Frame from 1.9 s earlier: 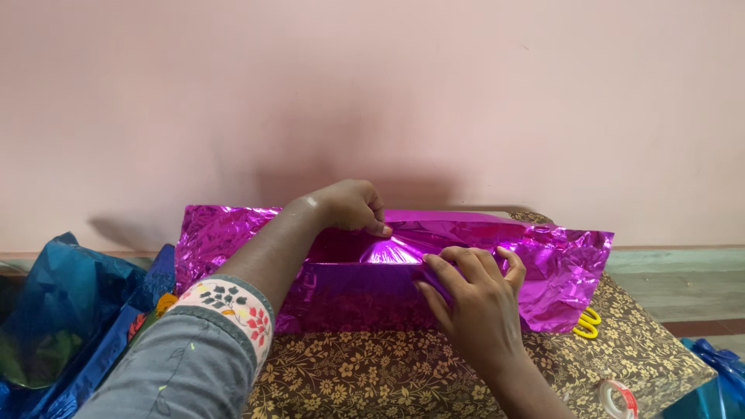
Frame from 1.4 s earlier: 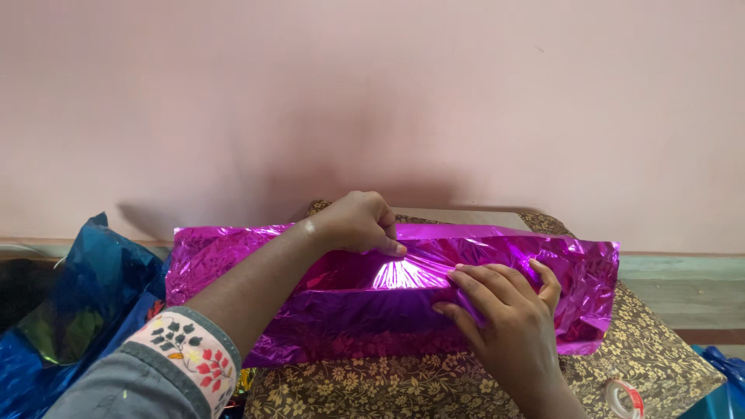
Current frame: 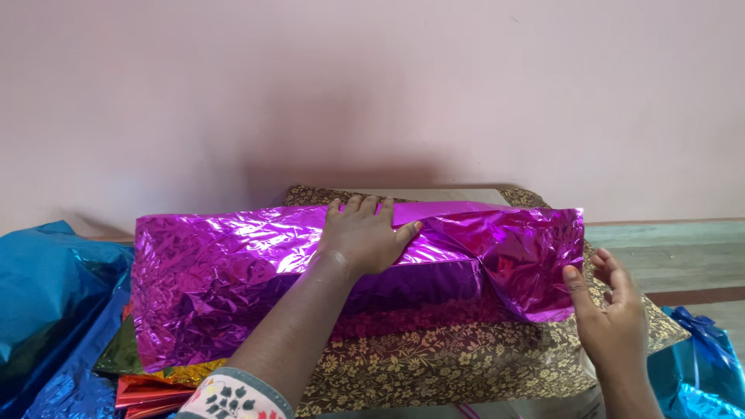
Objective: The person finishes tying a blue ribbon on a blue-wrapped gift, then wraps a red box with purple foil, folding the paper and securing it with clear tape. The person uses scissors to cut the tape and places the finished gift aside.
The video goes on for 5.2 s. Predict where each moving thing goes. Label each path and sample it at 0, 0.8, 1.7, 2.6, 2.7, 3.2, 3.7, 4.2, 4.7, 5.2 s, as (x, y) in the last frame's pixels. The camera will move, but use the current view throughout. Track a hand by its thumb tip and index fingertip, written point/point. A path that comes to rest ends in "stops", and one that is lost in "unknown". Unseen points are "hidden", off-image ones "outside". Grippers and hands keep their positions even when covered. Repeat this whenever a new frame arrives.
purple foil wrapping sheet: (361, 277) (356, 276) (370, 269) (374, 271) (368, 271) (370, 266) (351, 267) (357, 262) (359, 260) (363, 255)
left hand: (417, 222)/(388, 189) (417, 220)/(387, 191) (414, 217)/(386, 184) (303, 217)/(278, 206) (350, 219)/(338, 213) (393, 229)/(378, 216) (388, 221)/(370, 217) (396, 220)/(376, 191) (391, 218)/(391, 222) (383, 205)/(382, 215)
right hand: (567, 270)/(596, 249) (578, 255)/(572, 241) (417, 280)/(417, 232) (422, 280)/(418, 240) (420, 281)/(415, 241) (411, 283)/(414, 237) (427, 270)/(426, 216) (417, 266)/(419, 224) (410, 244)/(413, 226) (647, 313)/(639, 299)

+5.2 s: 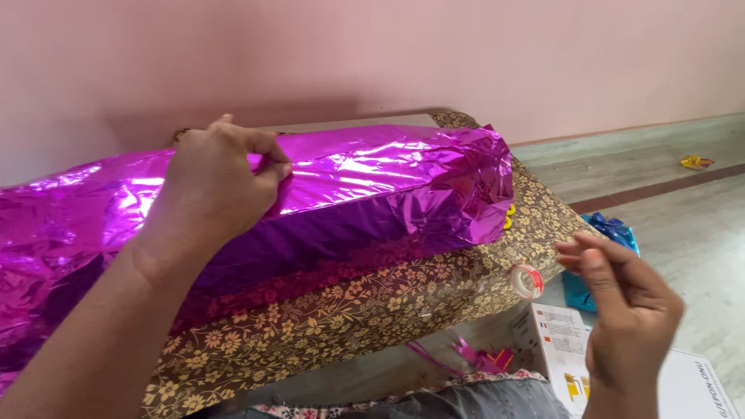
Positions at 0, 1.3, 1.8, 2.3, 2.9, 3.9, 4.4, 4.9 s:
purple foil wrapping sheet: (262, 223) (260, 221) (257, 225) (247, 234) (249, 246) (264, 241) (273, 238) (281, 234)
piece of clear tape: hidden (482, 282) (473, 279) (499, 282) (439, 207) (317, 175) stops
left hand: (279, 156)/(281, 169) (289, 170)/(271, 120) (288, 176)/(267, 126) (291, 178)/(273, 128) (301, 185)/(279, 139) (296, 179)/(289, 140) stops
right hand: (587, 250)/(578, 235) (491, 295)/(486, 278) (475, 293)/(474, 281) (511, 294)/(508, 282) (455, 232)/(453, 211) (325, 184)/(315, 171) (324, 188)/(309, 179) (337, 181)/(332, 154)

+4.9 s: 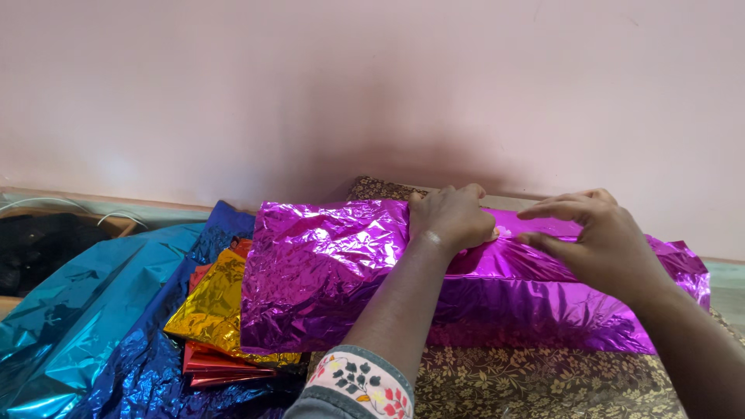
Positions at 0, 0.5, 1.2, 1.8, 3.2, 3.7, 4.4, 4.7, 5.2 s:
purple foil wrapping sheet: (463, 277) (462, 277) (458, 277) (458, 279) (414, 262) (473, 304) stops
left hand: (488, 233)/(479, 195) (489, 235)/(479, 194) (489, 234)/(479, 195) (494, 236)/(481, 196) (486, 219)/(452, 191) (572, 270)/(568, 261) outside/(512, 394) outside/(544, 401) outside/(544, 400)
right hand: (525, 243)/(523, 219) (533, 247)/(531, 238) (532, 249)/(510, 237) (534, 241)/(510, 231) outside (668, 403)/(663, 388) outside outside outside

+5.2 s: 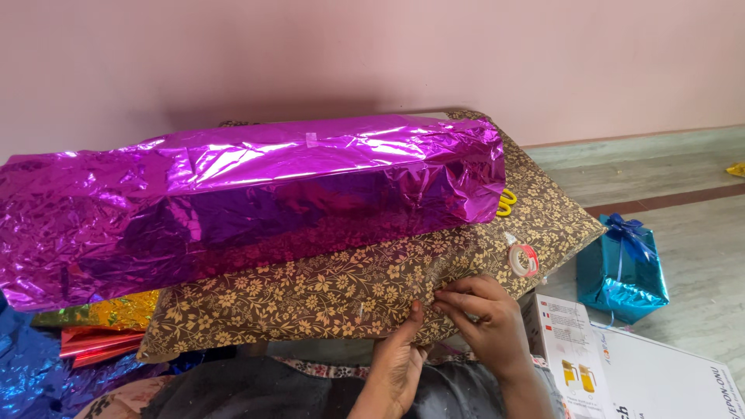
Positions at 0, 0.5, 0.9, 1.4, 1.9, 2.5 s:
piece of clear tape: (431, 293) (459, 275) (478, 256) (477, 144) (412, 160) (424, 139)
left hand: (416, 307)/(410, 293) (414, 310)/(404, 305) (437, 338)/(429, 329) (359, 176)/(378, 159) (378, 190)/(397, 164) (396, 168)/(403, 172)
right hand: (442, 308)/(440, 294) (473, 277)/(470, 275) (493, 267)/(492, 259) (493, 151)/(489, 148) (426, 164)/(427, 164) (438, 137)/(436, 139)

